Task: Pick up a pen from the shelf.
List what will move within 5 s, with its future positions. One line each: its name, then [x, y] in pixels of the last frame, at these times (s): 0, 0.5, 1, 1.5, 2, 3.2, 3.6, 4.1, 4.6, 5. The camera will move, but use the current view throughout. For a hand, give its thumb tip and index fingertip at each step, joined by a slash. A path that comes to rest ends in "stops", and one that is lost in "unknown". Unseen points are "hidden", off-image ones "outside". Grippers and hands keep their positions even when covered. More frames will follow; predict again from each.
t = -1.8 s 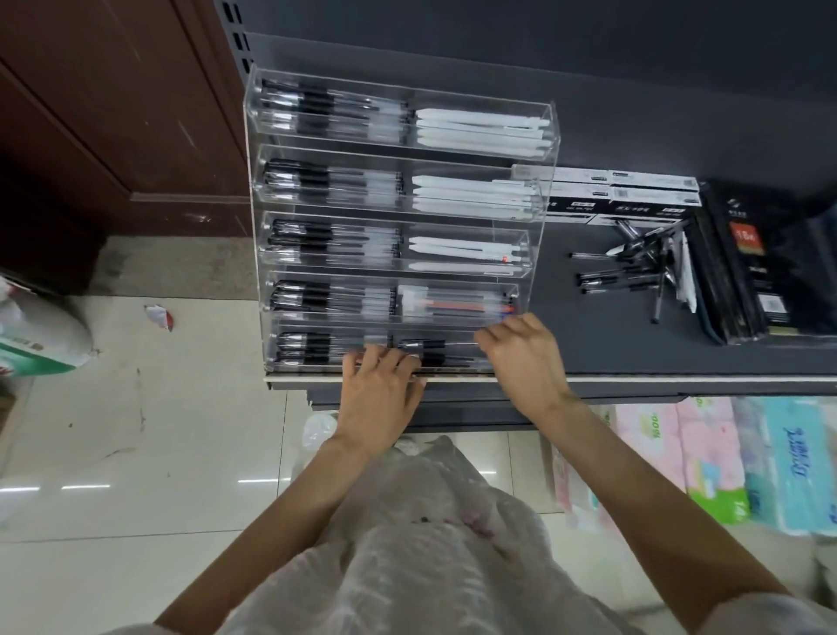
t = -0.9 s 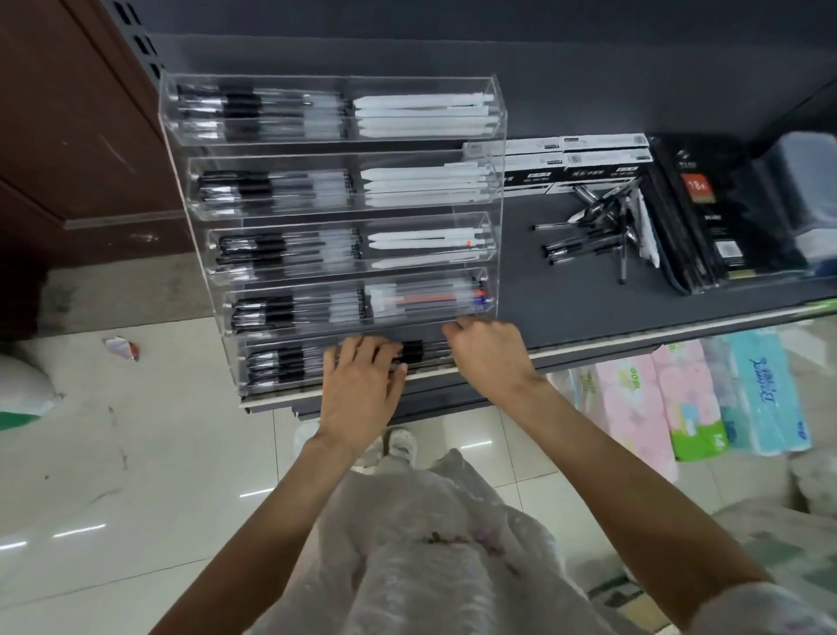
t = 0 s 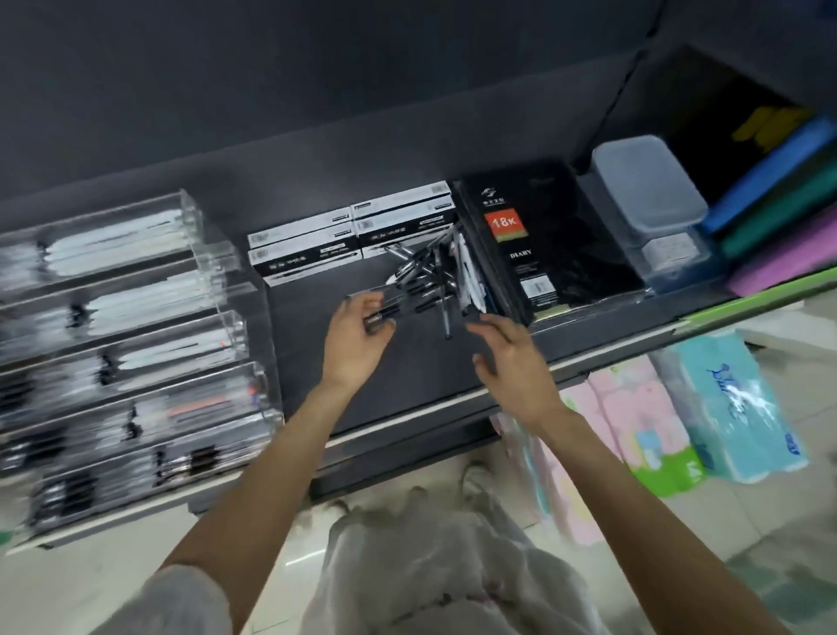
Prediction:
bunch of black gel pens: [399, 305] [409, 299] [417, 297] [414, 317] [377, 287] [453, 284] [412, 300] [461, 296] [385, 385] [208, 491]
left hand: [390, 322]/[382, 299] [403, 309]/[384, 292] [401, 319]/[392, 308] [410, 338]/[387, 333] [384, 295]/[398, 313] [457, 319]/[463, 314] [421, 319]/[431, 313] [472, 295]/[478, 282] [389, 368]/[400, 355] [223, 477]/[241, 464]
right hand: [479, 355]/[471, 324] [449, 326]/[436, 286] [443, 331]/[437, 284] [446, 330]/[439, 282] [432, 260]/[430, 244] [464, 234]/[460, 233] [586, 192]/[588, 190] [507, 309]/[507, 307] [427, 369]/[427, 366] [273, 472]/[272, 471]

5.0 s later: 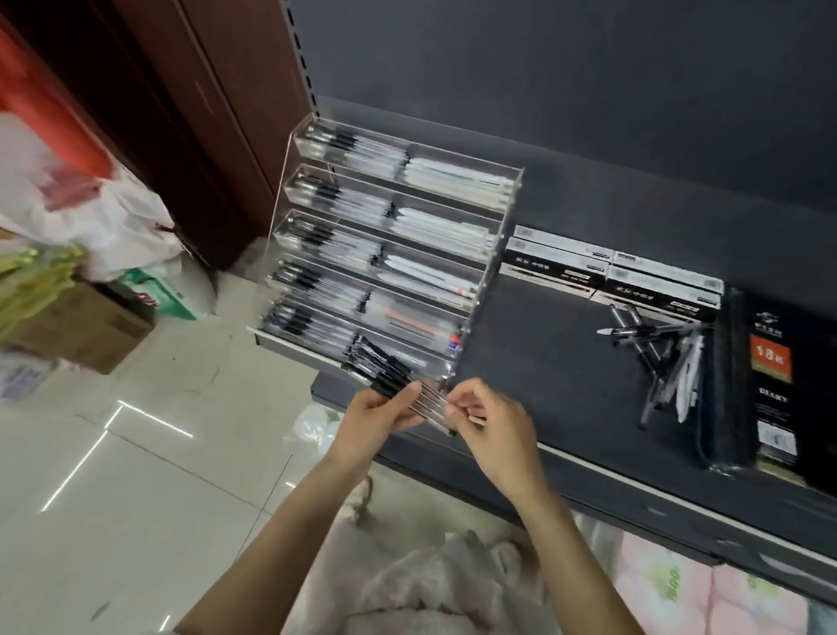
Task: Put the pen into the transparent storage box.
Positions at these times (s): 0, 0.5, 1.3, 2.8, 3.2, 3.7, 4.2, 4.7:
bunch of black gel pens: [399, 385] [273, 341] [312, 346] [315, 361] [300, 354] [319, 347] [395, 361] [397, 361]
left hand: [417, 384]/[431, 384] [284, 331]/[300, 334] [318, 342]/[334, 338] [321, 347]/[338, 345] [313, 338]/[314, 331] [329, 337]/[333, 331] [349, 367]/[355, 351] [347, 369]/[356, 351]
right hand: [446, 408]/[448, 407] [448, 362]/[442, 364] [336, 367]/[335, 354] [351, 371]/[350, 360] [432, 403]/[419, 390] [336, 368]/[338, 356] [435, 401]/[427, 388] [435, 413]/[428, 393]

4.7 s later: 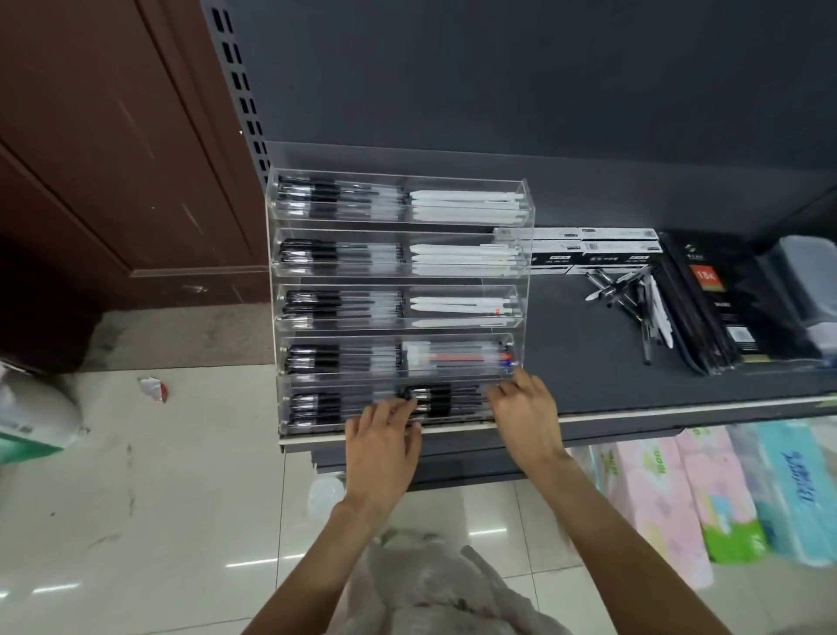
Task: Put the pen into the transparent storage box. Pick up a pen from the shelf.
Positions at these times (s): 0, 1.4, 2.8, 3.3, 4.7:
bunch of black-capped clear pens: [620, 291] [630, 295] [696, 320] [668, 323] [628, 299]
white pen: hidden hidden [716, 326] [692, 336] [661, 298]
left hand: [414, 432]/[414, 409] [620, 310]/[628, 266] [719, 330]/[724, 320] [683, 339]/[695, 337] [653, 306]/[667, 313]
right hand: [513, 431]/[501, 416] [637, 350]/[650, 311] [706, 292]/[699, 274] [685, 275]/[679, 269] [670, 349]/[656, 346]

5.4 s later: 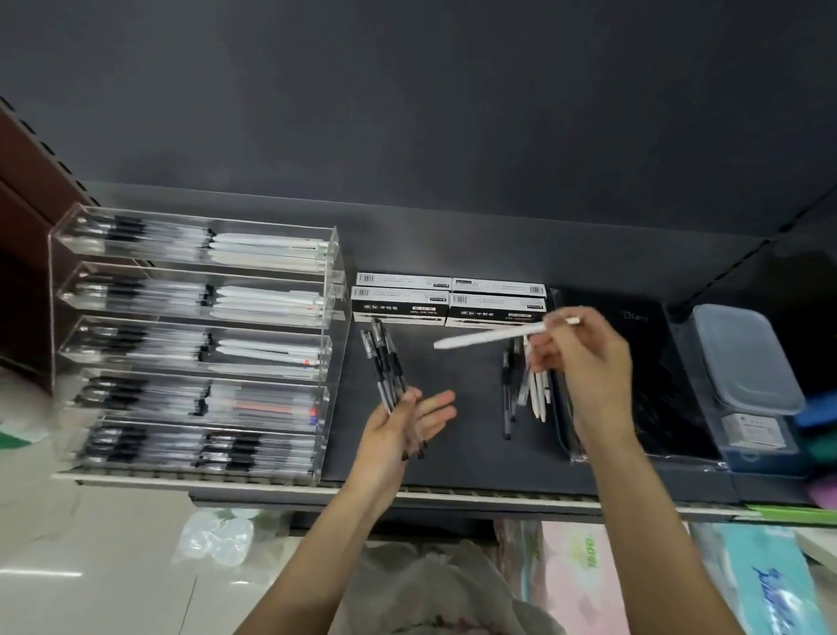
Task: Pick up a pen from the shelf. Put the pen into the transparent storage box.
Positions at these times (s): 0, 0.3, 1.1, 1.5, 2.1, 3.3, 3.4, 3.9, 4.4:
bunch of black-capped clear pens: [391, 382] [388, 385] [183, 432] [104, 395] [96, 400] outside outside outside outside
white pen: [505, 334] [437, 354] [220, 397] [250, 347] [195, 350] stops
left hand: [414, 390]/[431, 398] [410, 381]/[431, 368] [222, 418]/[249, 448] [140, 389]/[162, 400] [134, 398]/[155, 400] [25, 468]/[34, 478] [34, 464]/[46, 474] [52, 468]/[59, 462] [37, 481]/[42, 478]
right hand: [543, 320]/[542, 323] [451, 402]/[453, 391] [269, 414]/[264, 419] [296, 358]/[290, 353] [191, 352]/[197, 350] [172, 454]/[137, 442] [157, 456]/[130, 439] [144, 451]/[141, 447] [183, 460]/[181, 465]

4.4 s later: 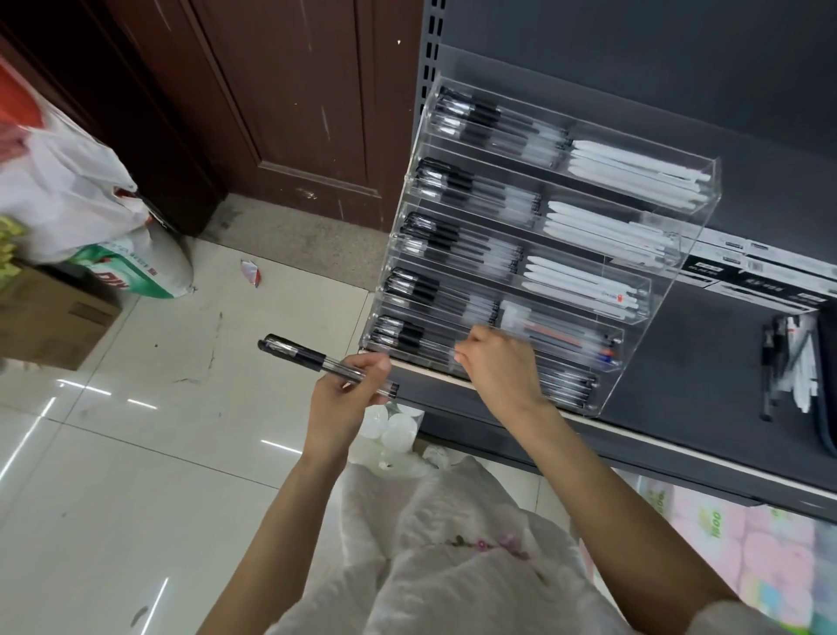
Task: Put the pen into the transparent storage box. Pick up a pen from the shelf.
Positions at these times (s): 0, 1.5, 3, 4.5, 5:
bunch of black-capped clear pens: [327, 365] [357, 363] [428, 347] [412, 338] [412, 338]
left hand: [384, 359]/[388, 357] [409, 360]/[410, 362] [420, 363]/[413, 341] [735, 378]/[778, 365] [769, 360]/[800, 355]
right hand: [462, 365]/[464, 369] [479, 351]/[475, 348] [500, 356]/[503, 351] [761, 470]/[776, 444] [762, 393]/[802, 373]

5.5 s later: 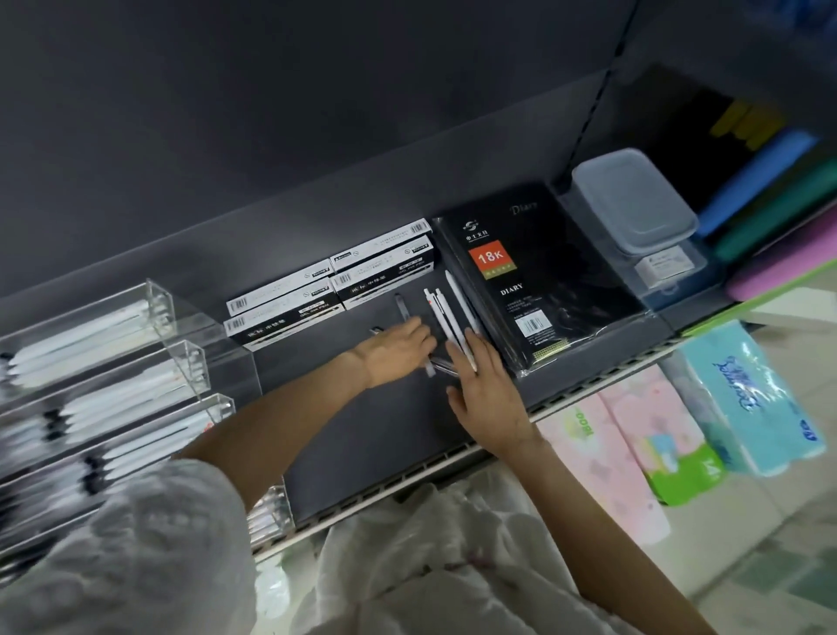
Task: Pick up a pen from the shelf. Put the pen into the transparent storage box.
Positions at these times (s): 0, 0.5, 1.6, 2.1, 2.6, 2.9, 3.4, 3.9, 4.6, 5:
small bunch of clear and frosted pens: [418, 348] [442, 346] [378, 433] [352, 378] [363, 364] [298, 419] [146, 538] outside outside outside
clear pen with black grip: hidden hidden hidden hidden hidden hidden hidden [64, 553] [57, 531] [31, 557]
left hand: [430, 349]/[431, 341] [444, 354]/[431, 348] [387, 387]/[419, 383] [303, 353]/[325, 326] [341, 351]/[361, 337] [274, 418]/[279, 403] [84, 567]/[89, 536] outside outside outside
right hand: [453, 392]/[455, 345] [461, 345]/[464, 311] [359, 371]/[357, 363] [399, 354]/[399, 350] [422, 366]/[406, 368] [353, 398]/[338, 406] [194, 498]/[182, 507] [116, 532]/[98, 535] [122, 520]/[81, 521] [121, 542]/[42, 548]

